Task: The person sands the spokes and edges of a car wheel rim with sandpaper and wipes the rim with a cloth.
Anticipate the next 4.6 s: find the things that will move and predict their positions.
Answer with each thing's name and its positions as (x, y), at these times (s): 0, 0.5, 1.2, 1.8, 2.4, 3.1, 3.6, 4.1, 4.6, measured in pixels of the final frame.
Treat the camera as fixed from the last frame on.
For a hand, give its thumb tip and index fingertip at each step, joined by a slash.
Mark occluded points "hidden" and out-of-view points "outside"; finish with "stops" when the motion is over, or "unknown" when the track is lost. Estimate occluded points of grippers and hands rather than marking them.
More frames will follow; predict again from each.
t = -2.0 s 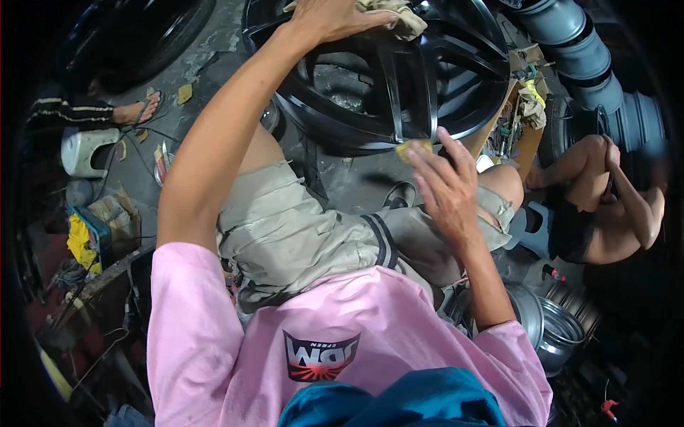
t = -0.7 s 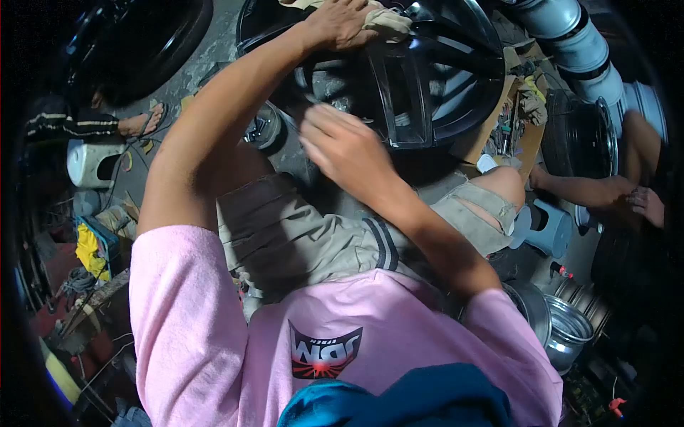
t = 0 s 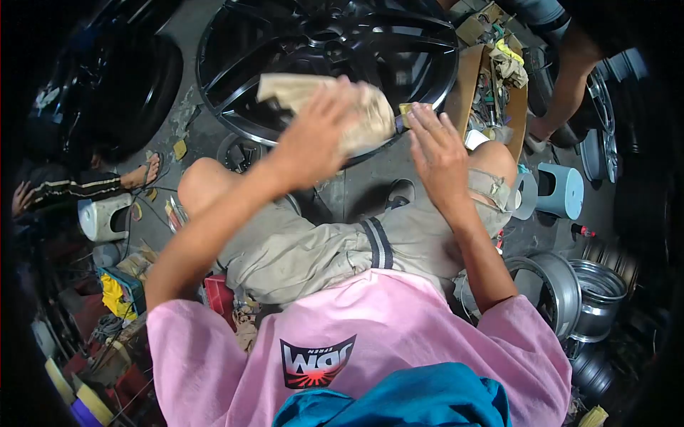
beige cloth: (337, 107) (343, 97) (305, 36) (337, 145) (341, 76) (338, 72) (337, 65) (337, 64) (296, 59)
yellow sandpaper piece: (408, 112) (423, 107) (428, 103) (424, 123) (399, 129) (425, 123) (415, 108) (392, 75) (370, 48)
left hand: (348, 147)/(364, 109) (373, 114)/(366, 90) (310, 44)/(313, 20) (352, 207)/(374, 179) (347, 83)/(342, 69) (346, 78)/(336, 68) (345, 68)/(335, 62) (345, 69)/(334, 63) (281, 21)/(287, 20)
right hand: (414, 136)/(410, 114) (421, 126)/(426, 108) (428, 122)/(431, 102) (419, 148)/(420, 118) (394, 140)/(396, 121) (420, 148)/(428, 124) (392, 113)/(403, 122) (422, 104)/(422, 108) (358, 56)/(362, 48)

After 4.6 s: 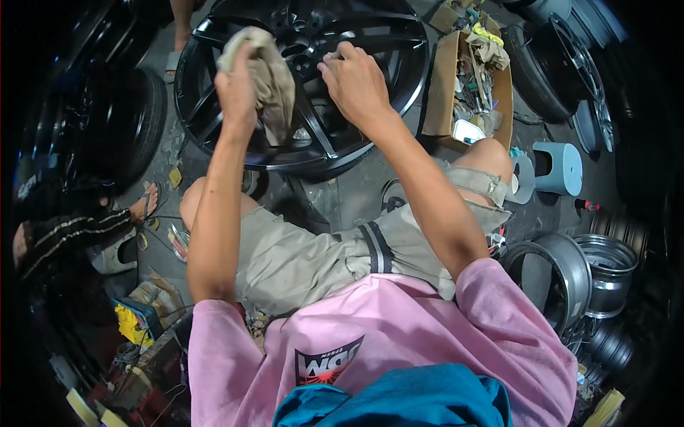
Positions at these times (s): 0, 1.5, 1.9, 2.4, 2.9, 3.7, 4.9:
black alloy wheel rim: (300, 65) (281, 63) (289, 64) (291, 64) (295, 64) (296, 64) (289, 67)
beige cloth: (265, 81) (252, 74) stops
left hand: (244, 46)/(251, 43) (216, 77)/(209, 83) unknown
right hand: (324, 68)/(328, 59) (367, 34)/(371, 32) (364, 30)/(375, 35) (364, 32)/(369, 31) (371, 28)/(382, 36) (372, 43)/(383, 51) (346, 86)/(320, 73)

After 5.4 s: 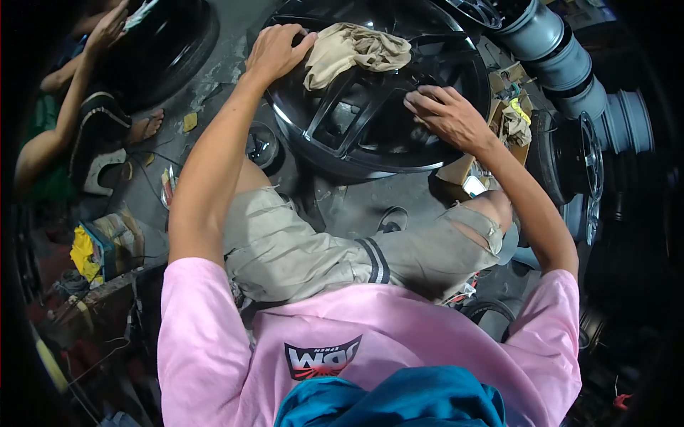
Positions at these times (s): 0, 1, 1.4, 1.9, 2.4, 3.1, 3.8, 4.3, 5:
yellow sandpaper piece: (413, 101) (450, 144) (410, 151) (365, 156) (375, 154) (351, 147) (441, 161) (367, 154) (439, 151)
right hand: (423, 119)/(404, 99) (454, 162)/(452, 149) (402, 172)/(409, 146) (360, 177)/(361, 151) (389, 160)/(383, 158) (342, 170)/(348, 153) (430, 178)/(438, 158) (363, 161)/(371, 161) (449, 163)/(442, 150)

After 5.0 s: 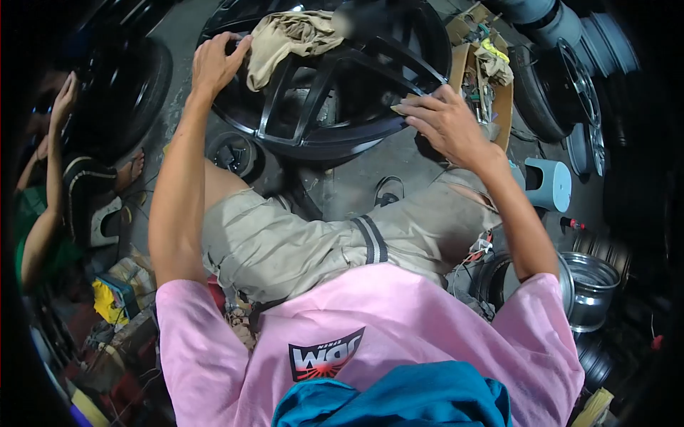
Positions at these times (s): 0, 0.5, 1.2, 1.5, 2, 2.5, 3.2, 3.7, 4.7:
yellow sandpaper piece: (401, 109) (413, 109) (384, 123) (421, 125) (458, 58) (407, 45) (397, 107) (404, 117) (409, 108)
left hand: (247, 39)/(235, 42) (248, 40)/(235, 39) (218, 33)/(210, 37) (198, 51)/(185, 53) (214, 79)/(207, 104) (216, 91)/(229, 120) (230, 32)/(205, 25) (282, 62)/(241, 49) (291, 47)/(274, 27)
right hand: (414, 118)/(404, 106) (425, 121)/(413, 112) (373, 149)/(373, 121) (410, 149)/(417, 123) (459, 67)/(454, 58) (403, 39)/(405, 50) (399, 122)/(393, 108) (398, 127)/(394, 120) (416, 122)/(411, 114)

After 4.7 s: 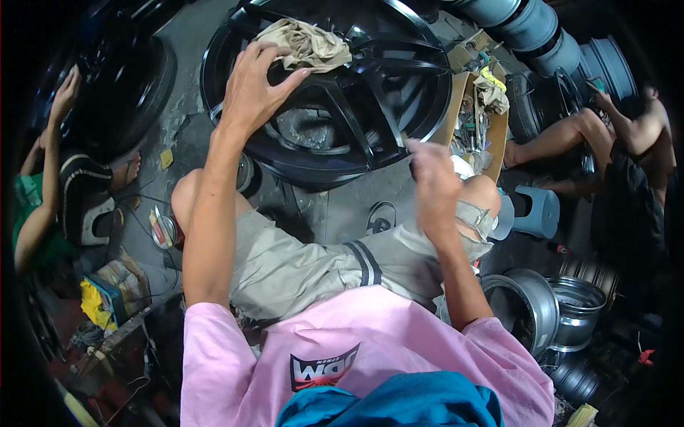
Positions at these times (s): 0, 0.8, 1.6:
yellow sandpaper piece: (410, 144) (345, 105) (356, 62)
left hand: (302, 73)/(286, 49) (277, 61)/(255, 78) (285, 76)/(254, 80)
right hand: (417, 158)/(412, 149) (346, 126)/(344, 107) (366, 76)/(362, 66)

